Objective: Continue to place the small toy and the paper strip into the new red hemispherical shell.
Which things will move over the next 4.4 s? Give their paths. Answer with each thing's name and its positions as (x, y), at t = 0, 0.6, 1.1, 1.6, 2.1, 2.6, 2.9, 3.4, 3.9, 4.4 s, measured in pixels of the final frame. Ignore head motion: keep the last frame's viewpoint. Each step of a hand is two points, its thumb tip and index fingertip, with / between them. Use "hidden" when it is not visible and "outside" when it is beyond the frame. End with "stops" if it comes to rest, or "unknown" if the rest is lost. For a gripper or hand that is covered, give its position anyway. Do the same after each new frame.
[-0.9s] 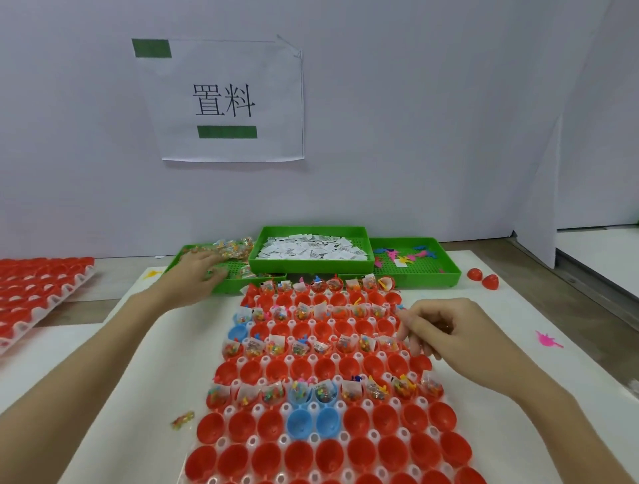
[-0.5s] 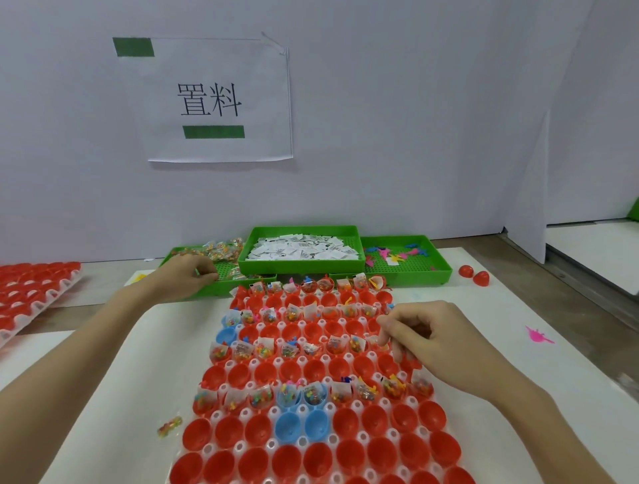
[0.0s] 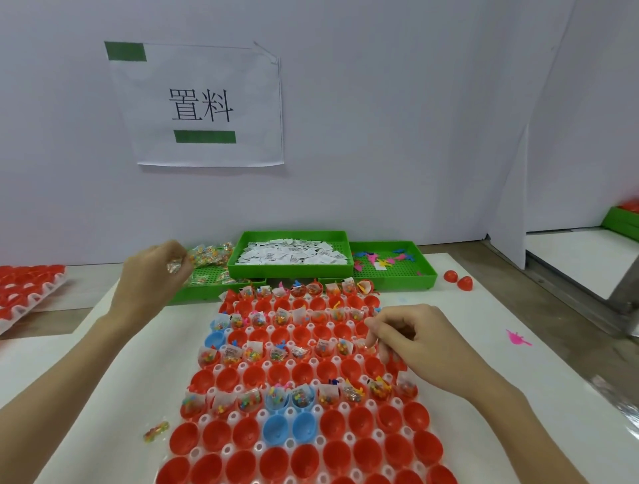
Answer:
small clear packet of colorful toy parts: (176, 266) (195, 357) (193, 357) (192, 358) (200, 362) (209, 367) (194, 361) stops
white folded paper strip: hidden hidden hidden (329, 246) (314, 280) (258, 349) (240, 343) (235, 340) (236, 340) (240, 345)
small yellow plastic toy: (383, 263) (383, 263) (383, 263) (383, 263) (383, 263) (383, 263) (383, 263) (383, 263) (384, 264) (299, 297)
left hand: (187, 260)/(182, 262) (229, 331)/(244, 321) (221, 331)/(233, 315) (232, 338)/(241, 312) (240, 345)/(240, 335) (255, 359)/(256, 340) (244, 350)/(244, 336) (237, 345)/(240, 332) (236, 346)/(238, 333) (243, 350)/(241, 329)
right hand: (366, 317)/(369, 346) (335, 268)/(322, 260) (319, 260)/(328, 257) (329, 244)/(329, 246) (319, 282)/(316, 277) (271, 353)/(264, 346) (343, 280)/(330, 279) (398, 263)/(394, 253) (386, 267)/(391, 262) (308, 305)/(307, 296)

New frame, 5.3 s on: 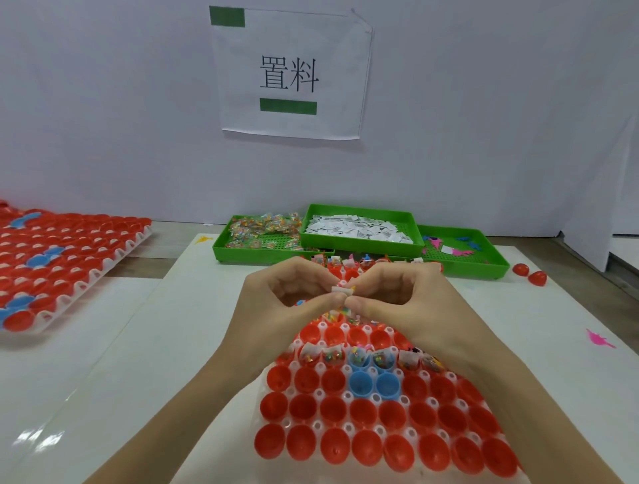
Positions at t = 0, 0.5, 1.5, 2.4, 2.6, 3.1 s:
small clear packet of colorful toy parts: (326, 313) (338, 317) (265, 398) (268, 406) (270, 408) (268, 413)
white folded paper strip: (341, 292) (341, 304) (264, 388) hidden hidden hidden
left hand: (345, 296)/(339, 280) (312, 283)/(326, 282) (271, 458)/(273, 452) (270, 455)/(275, 448) (269, 455)/(278, 449) (265, 464)/(277, 457)
right hand: (346, 303)/(344, 295) (340, 308)/(346, 308) (266, 389)/(266, 383) (269, 399)/(262, 402) (267, 396)/(267, 391) (272, 406)/(276, 397)

